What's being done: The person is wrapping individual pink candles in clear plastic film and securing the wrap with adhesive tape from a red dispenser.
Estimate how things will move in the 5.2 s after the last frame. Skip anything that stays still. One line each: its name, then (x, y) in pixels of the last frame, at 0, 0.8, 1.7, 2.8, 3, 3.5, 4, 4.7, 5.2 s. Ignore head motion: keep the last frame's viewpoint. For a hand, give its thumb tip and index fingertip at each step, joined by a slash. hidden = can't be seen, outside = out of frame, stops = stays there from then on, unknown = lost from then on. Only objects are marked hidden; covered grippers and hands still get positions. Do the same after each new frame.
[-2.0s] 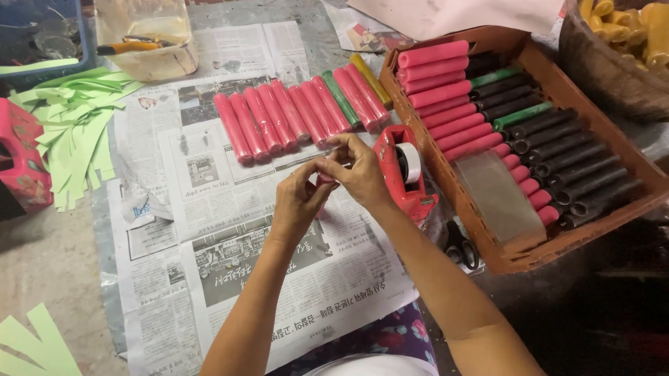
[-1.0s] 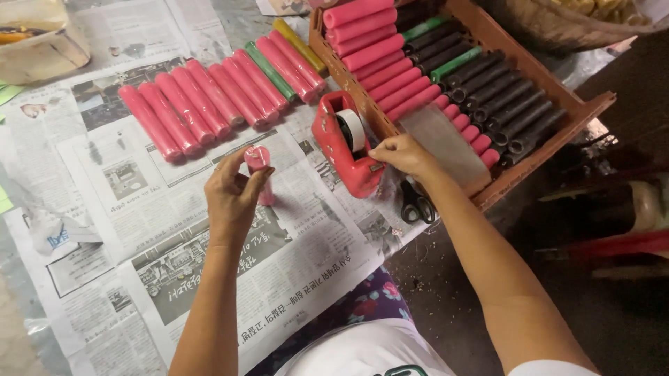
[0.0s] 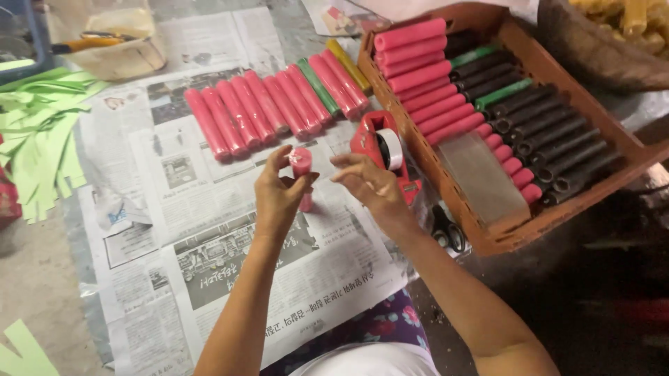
pink candle wrapped in clear film: (302, 178) (309, 178) (307, 179) (322, 88) stops
left hand: (316, 173)/(290, 149) (315, 170)/(309, 146) (316, 200)/(308, 186) (324, 199)/(316, 180) (304, 222)/(295, 203) (307, 233)/(301, 213) (302, 235)/(295, 213) (291, 240)/(284, 219) (286, 244)/(278, 223)
right hand: (342, 182)/(332, 179) (302, 158)/(306, 152) (313, 169)/(312, 164) (344, 224)/(342, 211) (354, 220)/(346, 205) (492, 166)/(505, 163) (499, 170)/(500, 162) (506, 161)/(507, 168) (516, 156)/(511, 159)

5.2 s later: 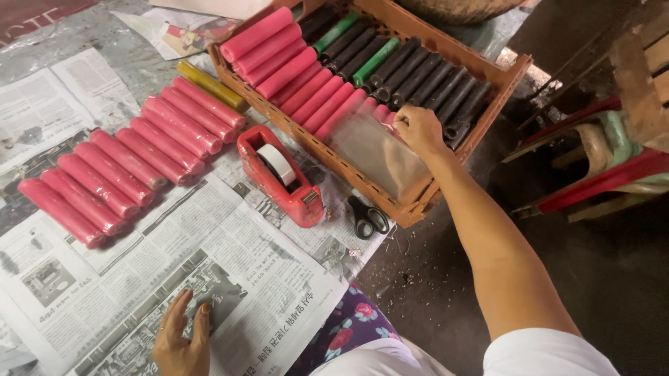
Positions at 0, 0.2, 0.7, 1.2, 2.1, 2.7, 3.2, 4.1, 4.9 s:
pink candle: (257, 34) (257, 34) (257, 34) (257, 34) (257, 34) (253, 22) (223, 127) (201, 265) (215, 264)
clear plastic film sheet: (376, 149) (374, 147) (298, 204) (202, 277) (220, 260) (224, 252) (219, 257) (216, 275) (225, 275)
left hand: (206, 311)/(189, 292) (193, 319)/(175, 302) (179, 295)/(161, 276) (192, 330)/(177, 318) (215, 276)/(214, 270) (214, 273)/(211, 268) (214, 270)/(214, 268) (211, 282)/(216, 286) (215, 281)/(217, 286)
right hand: (403, 123)/(399, 128) (396, 118)/(394, 121) (306, 124)/(302, 126) (211, 287)/(213, 289) (265, 71)/(259, 68) (251, 28)/(243, 18) (228, 144)/(236, 131) (215, 272)/(194, 260) (228, 267)/(205, 259)

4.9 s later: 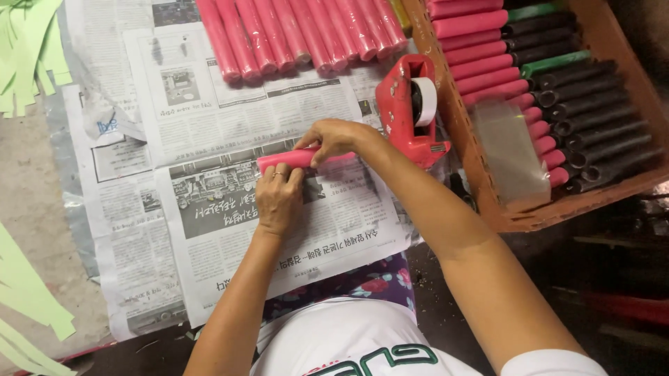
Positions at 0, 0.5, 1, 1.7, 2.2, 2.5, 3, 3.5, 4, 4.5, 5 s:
clear plastic film sheet: (308, 174) (308, 173) (310, 168) (303, 163) (302, 162) (310, 159) (311, 159) (313, 159) (313, 157) (305, 153) (300, 152)
left hand: (299, 174)/(298, 178) (297, 175)/(297, 181) (297, 161)/(295, 171) (282, 173)/(280, 155) (282, 164)/(283, 155) (302, 165)/(303, 150) (300, 162)/(303, 151) (301, 162)/(303, 150) (301, 159)/(302, 147) (296, 151)/(302, 142) (293, 149)/(298, 139)
right hand: (313, 170)/(295, 151) (310, 167)/(292, 150) (310, 162)/(296, 148) (332, 161)/(329, 144) (334, 158)/(330, 143) (333, 159)/(331, 142) (436, 135)/(434, 140) (439, 143)/(437, 140) (411, 179)/(411, 182) (308, 155)/(305, 146) (317, 153)/(320, 138)

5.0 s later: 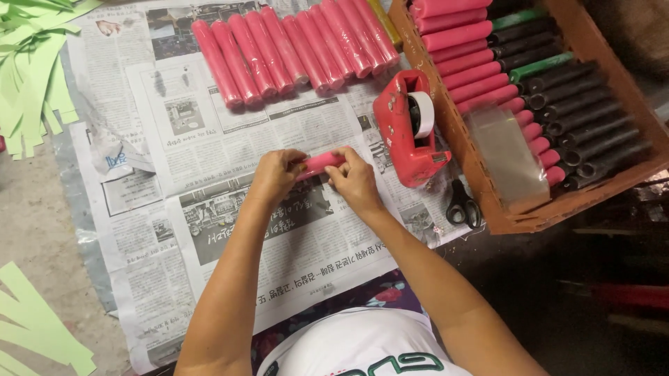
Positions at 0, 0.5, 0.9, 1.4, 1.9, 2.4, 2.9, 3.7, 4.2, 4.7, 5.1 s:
pink candle: (309, 166) (307, 170) (307, 170) (308, 172) (314, 168) (317, 169) (301, 171) (319, 161) stops
clear plastic film sheet: (310, 169) (307, 172) (308, 172) (308, 172) (314, 168) (317, 169) (301, 171) (319, 162) stops
left hand: (303, 166)/(307, 157) (305, 168)/(301, 155) (305, 168)/(301, 154) (305, 153)/(298, 136) (311, 165)/(312, 150) (313, 180)/(316, 143) (287, 182)/(287, 169) (309, 171)/(313, 159) (309, 170)/(312, 159) (310, 170)/(312, 155) (308, 176)/(315, 168)
right hand: (328, 169)/(330, 155) (316, 179)/(313, 161) (317, 179)/(314, 163) (317, 183)/(318, 164) (318, 175)/(324, 167) (329, 176)/(328, 159) (322, 173)/(321, 160) (462, 139)/(463, 139) (445, 145)/(443, 143) (418, 197)/(414, 198) (334, 156)/(337, 164)

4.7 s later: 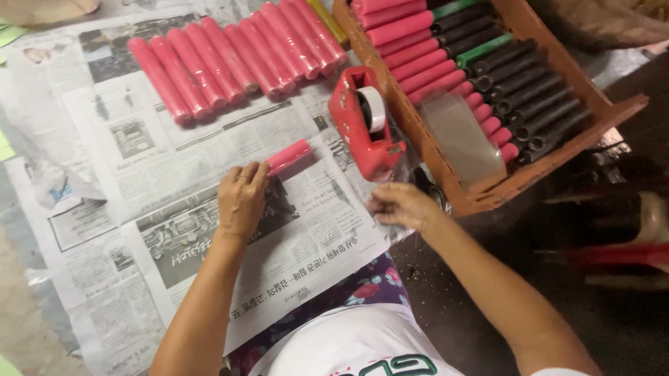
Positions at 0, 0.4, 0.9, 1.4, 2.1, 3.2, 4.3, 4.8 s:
pink candle: (275, 165) (270, 169) (269, 170) (268, 166) (278, 147) (282, 157) (273, 152) (273, 152)
clear plastic film sheet: (275, 166) (270, 170) (269, 171) (268, 166) (278, 147) (282, 157) (273, 152) (273, 152)
left hand: (266, 179)/(266, 164) (263, 186)/(268, 177) (261, 191)/(267, 181) (248, 185)/(261, 168) (284, 177)/(264, 151) (293, 155)/(274, 131) (279, 138)/(265, 109) (283, 135)/(267, 109)
right hand: (376, 192)/(373, 193) (285, 162)/(290, 170) (273, 172)/(281, 178) (278, 176)/(285, 171) (271, 136)/(280, 132) (388, 135)/(387, 134) (287, 111)/(270, 119) (276, 115)/(271, 112)

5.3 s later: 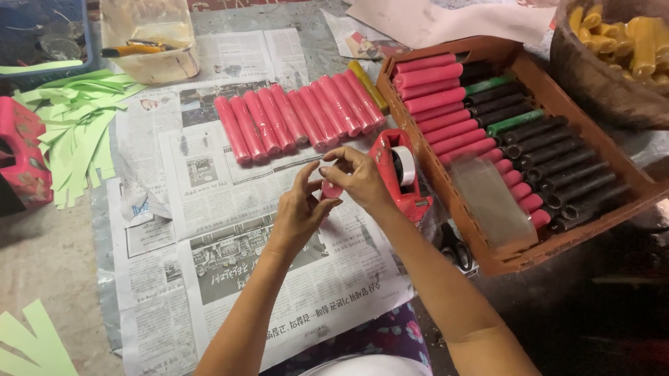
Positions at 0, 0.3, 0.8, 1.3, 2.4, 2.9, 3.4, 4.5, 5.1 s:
left hand: (338, 202)/(318, 164) (336, 205)/(330, 175) (331, 199)/(319, 177) (333, 190)/(318, 173) (340, 189)/(317, 158) (351, 194)/(343, 174) (340, 209)/(341, 179) (335, 198)/(316, 168) (334, 185)/(325, 149)
right hand: (322, 170)/(324, 156) (318, 171)/(312, 163) (426, 195)/(426, 194) (434, 212)/(434, 210) (338, 160)/(328, 164) (330, 172)/(339, 156) (326, 180)/(318, 171) (322, 195)/(332, 171) (336, 186)/(342, 168)

